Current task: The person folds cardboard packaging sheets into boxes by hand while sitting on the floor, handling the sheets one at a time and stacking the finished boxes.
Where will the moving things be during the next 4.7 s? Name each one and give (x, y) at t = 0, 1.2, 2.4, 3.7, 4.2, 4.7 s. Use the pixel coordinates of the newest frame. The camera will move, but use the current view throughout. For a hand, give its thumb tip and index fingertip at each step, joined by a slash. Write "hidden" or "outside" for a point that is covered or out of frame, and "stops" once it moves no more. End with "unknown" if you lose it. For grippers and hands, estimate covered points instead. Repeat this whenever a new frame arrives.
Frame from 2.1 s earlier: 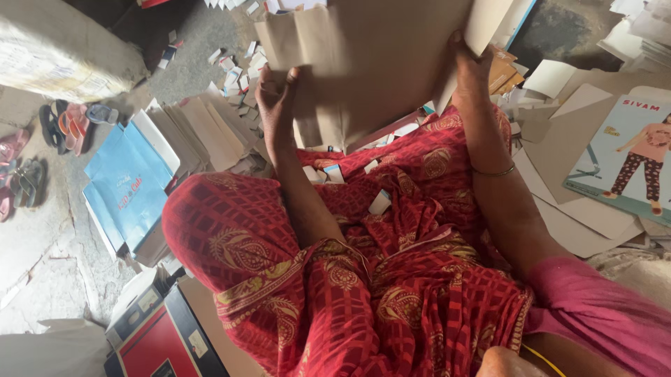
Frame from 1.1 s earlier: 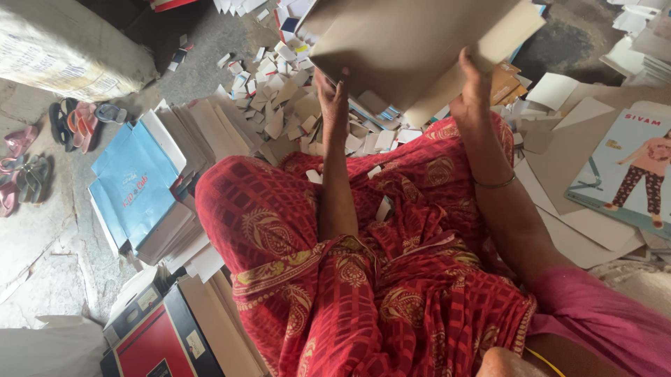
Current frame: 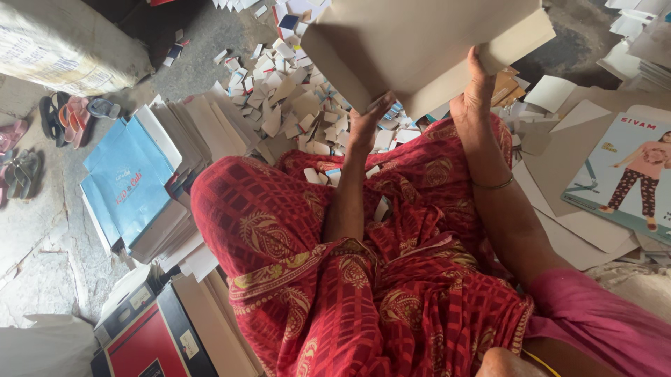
blue and red Kid Cub box sheet with baby picture: (419, 37) (393, 103) (387, 51) (375, 53) (280, 76) (37, 175)
left hand: (386, 99)/(384, 91) (299, 100)/(309, 96) (385, 83)/(383, 75) (294, 86)/(277, 67) unknown
right hand: (473, 50)/(481, 36) (453, 66)/(457, 66) (414, 90)/(403, 89) (458, 78)/(459, 42) (339, 83)/(348, 57) (225, 119)/(223, 99)

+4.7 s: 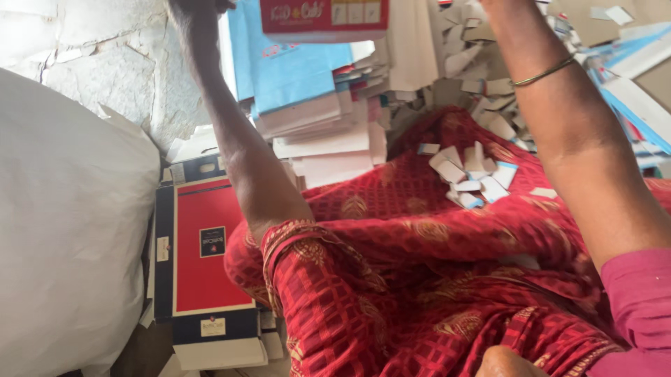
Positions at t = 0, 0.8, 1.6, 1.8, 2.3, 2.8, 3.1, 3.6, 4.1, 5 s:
blue and red Kid Cub box sheet with baby picture: (320, 10) (283, 25) outside (359, 58) stops
plain blue Kid Cub box sheet: (648, 79) (648, 79) (648, 79) (648, 79) (648, 79) outside outside outside outside outside
left hand: outside (262, 91)/(246, 84) (268, 61)/(237, 54) (308, 19)/outside (499, 44)/(508, 27) (555, 75)/(560, 43) (579, 77)/(571, 32) (625, 73)/(577, 27) (591, 70)/(592, 59) (619, 69)/(657, 16)
right hand: (402, 31)/(415, 6) (370, 40)/(378, 35) (359, 35)/outside (415, 34)/outside (642, 116)/outside outside outside outside outside outside

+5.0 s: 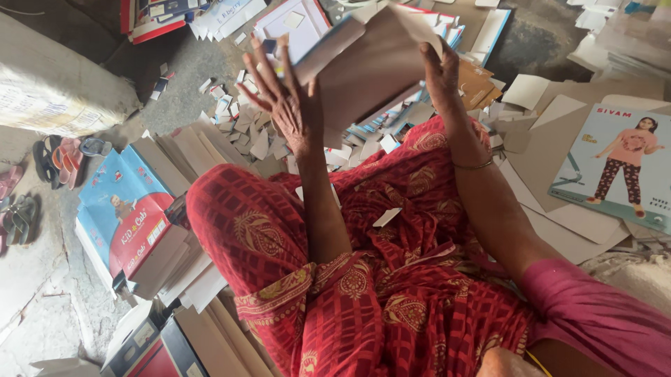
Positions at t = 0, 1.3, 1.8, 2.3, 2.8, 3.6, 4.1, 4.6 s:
plain blue Kid Cub box sheet: (365, 71) (354, 74) (392, 52) (371, 41) (379, 55) (357, 62) (409, 63) (470, 82)
left hand: (311, 73)/(269, 43) (306, 91)/(264, 62) (237, 100)/(226, 87) (346, 91)/(315, 93) (317, 87)/(316, 83) (310, 96)/(292, 88) (292, 121)/(287, 119) (383, 119)/(368, 92)
right hand: (424, 43)/(415, 41) (424, 40)/(424, 34) (465, 27)/(473, 20) (423, 53)/(422, 52) (429, 50)/(435, 46) (423, 57)/(426, 54) (454, 53)/(456, 42) (447, 85)/(447, 75)

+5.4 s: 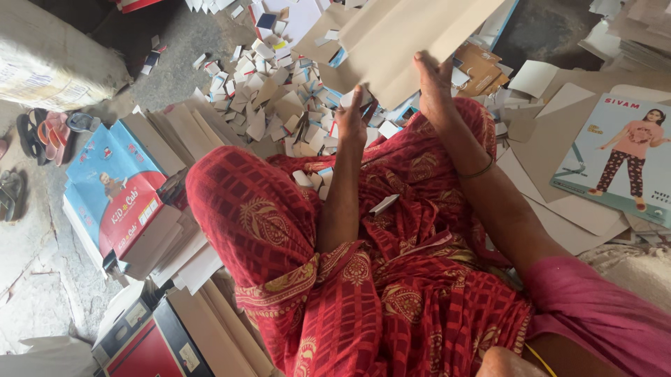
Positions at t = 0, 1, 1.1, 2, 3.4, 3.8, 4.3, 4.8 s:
plain blue Kid Cub box sheet: (409, 37) (397, 31) (391, 34) (356, 15) (324, 125) (364, 31) (401, 5) (389, 28)
left hand: (356, 87)/(358, 89) (348, 91)/(361, 51) (336, 88)/(353, 55) (298, 79)/(282, 71) (266, 99)/(252, 86) (251, 94)/(258, 89) (325, 89)/(321, 78) (298, 90)/(292, 79)
right hand: (417, 55)/(426, 46) (410, 83)/(412, 51) (429, 55)/(411, 37) (436, 53)/(458, 20) (410, 140)/(380, 152) (453, 58)/(453, 55) (444, 49)/(457, 37) (565, 58)/(500, 35)

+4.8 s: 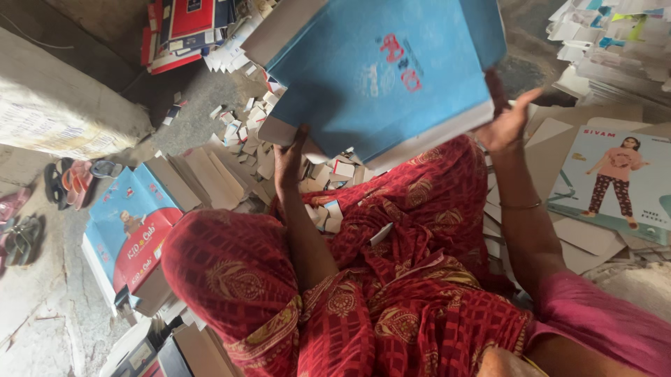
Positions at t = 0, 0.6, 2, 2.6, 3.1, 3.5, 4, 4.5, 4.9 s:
plain blue Kid Cub box sheet: (383, 75) (398, 17) (120, 225) (129, 218) stops
blue and red Kid Cub box sheet with baby picture: hidden (375, 87) (375, 87) (375, 87) (375, 87) (382, 83) (424, 67) (403, 56) (364, 48)
left hand: (305, 128)/(299, 119) (291, 39)/(286, 41) (155, 272)/(156, 276) (173, 285)/(158, 306) (221, 197)/(201, 189) (240, 156)/(220, 141) (348, 107)/(327, 43) (395, 108)/(390, 13) (323, 20)/(313, 6)
right hand: (533, 95)/(477, 78) (524, 13)/outside (372, 103)/(368, 94) (391, 79)/(397, 67) (386, 147)/(381, 113) (386, 128)/(380, 98) (455, 33)/(446, 27) (465, 36)/(454, 27) (464, 19)/outside

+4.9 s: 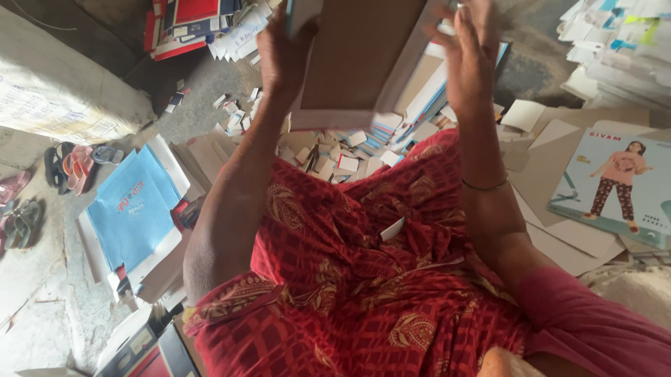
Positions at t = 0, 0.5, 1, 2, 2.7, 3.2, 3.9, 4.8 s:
blue and red Kid Cub box sheet with baby picture: (356, 50) (390, 49) (382, 62) (377, 89) (371, 80) (397, 70) (394, 83) (383, 89)
left hand: (317, 20)/(308, 5) outside (346, 20)/outside (362, 74)/(328, 40) (388, 86)/(381, 61) (403, 107)/(401, 105) (365, 73)/(318, 38) (314, 70)/(305, 33)
right hand: (453, 28)/(455, 6) (436, 69)/(449, 58) (416, 85)/(423, 91) (409, 92)/(409, 93) (412, 93)/(414, 85) (437, 71)/(439, 71) (427, 101)/(435, 91) (419, 107)/(424, 97)

